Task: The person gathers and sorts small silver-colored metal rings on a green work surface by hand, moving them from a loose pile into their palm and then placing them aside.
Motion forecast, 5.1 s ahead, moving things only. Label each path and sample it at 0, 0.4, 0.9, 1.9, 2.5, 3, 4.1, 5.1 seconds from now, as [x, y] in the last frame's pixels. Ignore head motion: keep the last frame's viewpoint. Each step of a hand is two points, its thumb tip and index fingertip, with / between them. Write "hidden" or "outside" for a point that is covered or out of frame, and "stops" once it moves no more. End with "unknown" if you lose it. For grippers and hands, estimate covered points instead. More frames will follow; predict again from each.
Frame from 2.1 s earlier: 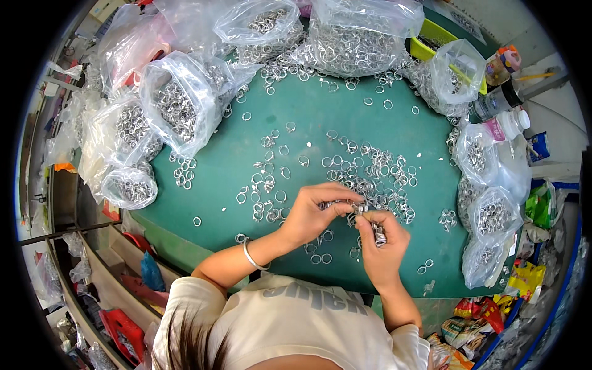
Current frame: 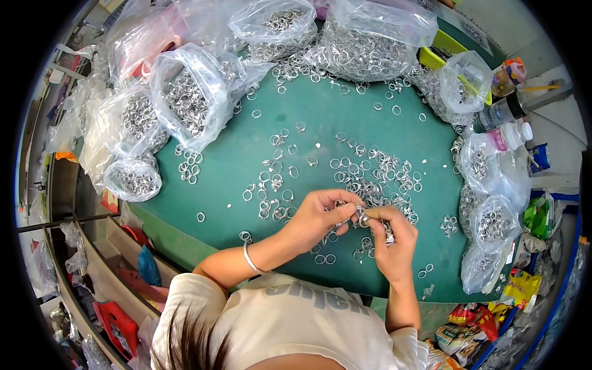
bunch of silver rings: [388, 236] [387, 245] [399, 222] [412, 193] [415, 216] [436, 189] [374, 260] [379, 263]
small bunch of silver rings: [344, 213] [338, 217] [318, 202] [330, 165] hidden hidden [346, 233] [347, 238]
left hand: [354, 206]/[363, 206] [356, 210]/[359, 218] [330, 186]/[335, 192] [332, 163]/[342, 156] [355, 193]/[364, 185] [380, 181]/[384, 171] [369, 239]/[378, 230] [368, 244]/[377, 235]
right hand: [370, 219]/[373, 214] [369, 228]/[365, 226] [384, 210]/[387, 206] [399, 183]/[398, 169] [419, 200]/[417, 200] [423, 174]/[423, 168] [379, 235]/[360, 229] [381, 238]/[369, 240]

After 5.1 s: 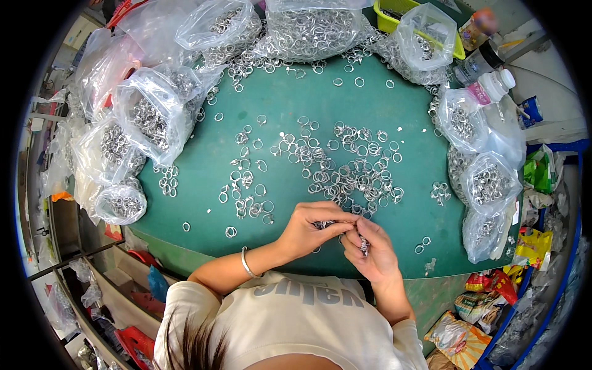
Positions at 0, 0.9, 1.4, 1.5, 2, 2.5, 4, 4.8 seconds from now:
bunch of silver rings: [364, 245] [385, 200] [377, 211] [373, 213] [326, 222] [301, 213] [285, 256] [279, 237]
small bunch of silver rings: [325, 224] [325, 206] [326, 197] [324, 214] hidden hidden hidden hidden
left hand: [348, 227]/[356, 216] [340, 178]/[338, 167] [340, 186]/[347, 182] [337, 197]/[348, 194] [323, 198]/[338, 201] [290, 190]/[302, 192] [293, 249]/[307, 234] [281, 229]/[298, 210]
right hand: [362, 218]/[349, 222] [371, 190]/[377, 185] [377, 193]/[373, 192] [359, 205]/[360, 202] [335, 210]/[338, 209] [378, 202]/[365, 210] [337, 252]/[308, 237] [306, 227]/[302, 210]

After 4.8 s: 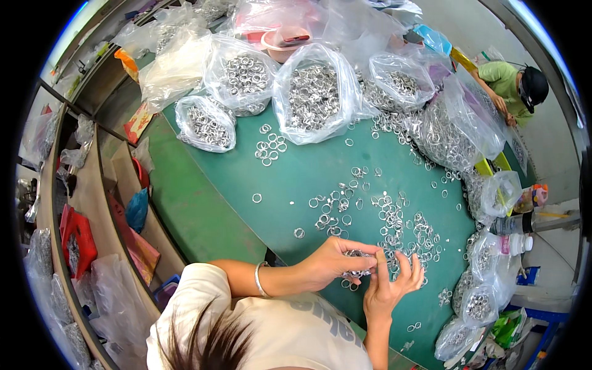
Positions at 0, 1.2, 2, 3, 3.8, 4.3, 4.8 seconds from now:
bunch of silver rings: [358, 263] [308, 108] hidden hidden hidden hidden hidden
handful of silver rings: hidden hidden hidden [360, 176] [331, 189] [311, 198] [336, 233]
left hand: [373, 259]/[380, 253] [312, 97]/[313, 93] [340, 200]/[351, 190] [357, 179]/[365, 169] [333, 193]/[335, 185] [323, 197]/[329, 192] [347, 246]/[354, 228]
right hand: [372, 268]/[378, 254] [367, 268]/[370, 270] [384, 261]/[398, 247] [366, 186]/[370, 166] [368, 224]/[372, 205] [351, 216]/[357, 198] [356, 238]/[361, 225]

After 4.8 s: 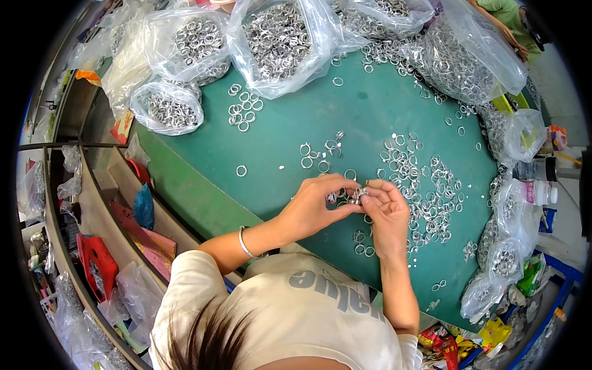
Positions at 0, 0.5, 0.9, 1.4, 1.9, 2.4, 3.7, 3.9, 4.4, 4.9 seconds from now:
handful of silver rings: [339, 196] [333, 204] [332, 203] [332, 217] [333, 223] hidden hidden hidden hidden hidden
left hand: [354, 209]/[359, 187] [354, 211]/[352, 200] [356, 219]/[350, 210] [355, 227]/[352, 218] [353, 234]/[350, 227] [343, 196]/[344, 189] [395, 179]/[408, 166] [387, 199]/[400, 194] [384, 181]/[397, 176] [368, 221]/[384, 218]
right hand: [363, 197]/[368, 180] [362, 207]/[370, 188] [368, 212]/[375, 202] [370, 216]/[371, 198] [368, 227]/[368, 209] [389, 214]/[394, 202] [421, 241]/[440, 229] [390, 245]/[412, 225] [404, 237]/[413, 220] [416, 245]/[425, 236]

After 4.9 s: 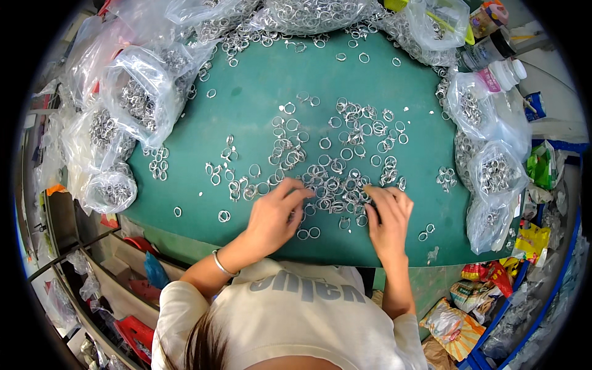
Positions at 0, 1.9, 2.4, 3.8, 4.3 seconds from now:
handful of silver rings: hidden [341, 164] [319, 242] [231, 226] [127, 92]
left hand: [298, 204]/[311, 194] [347, 173]/[350, 169] [325, 218]/[338, 225] [227, 204]/[242, 209] [114, 85]/[120, 76]
right hand: [372, 203]/[374, 189] [388, 208]/[390, 191] [334, 249]/[330, 228] [308, 222]/[300, 209] [312, 215]/[305, 204]

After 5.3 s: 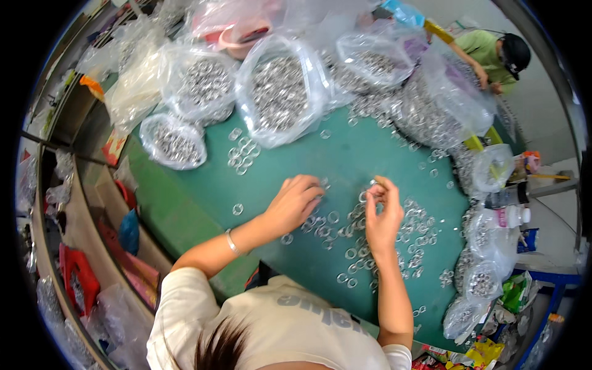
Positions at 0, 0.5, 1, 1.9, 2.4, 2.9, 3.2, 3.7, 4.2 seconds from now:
silver ring: [287, 239] [287, 239] [287, 239] [287, 239] [284, 239] [238, 220] [231, 197] [234, 204] [233, 206]
silver ring: hidden hidden hidden hidden hidden [290, 243] [293, 246] [296, 256] hidden
left hand: [314, 206]/[323, 191] [315, 220]/[324, 199] [328, 248]/[349, 225] [326, 273]/[332, 271] [282, 245]/[283, 226] [242, 222]/[244, 211] [231, 199]/[235, 191] [259, 221]/[258, 204] [325, 250]/[335, 238]
right hand: [372, 191]/[379, 176] [484, 72]/[487, 66] [372, 286]/[386, 262] [352, 291]/[359, 283] [339, 270]/[345, 261] [291, 252]/[290, 235] [293, 255]/[292, 240] [340, 268]/[352, 253] [358, 274]/[376, 259]

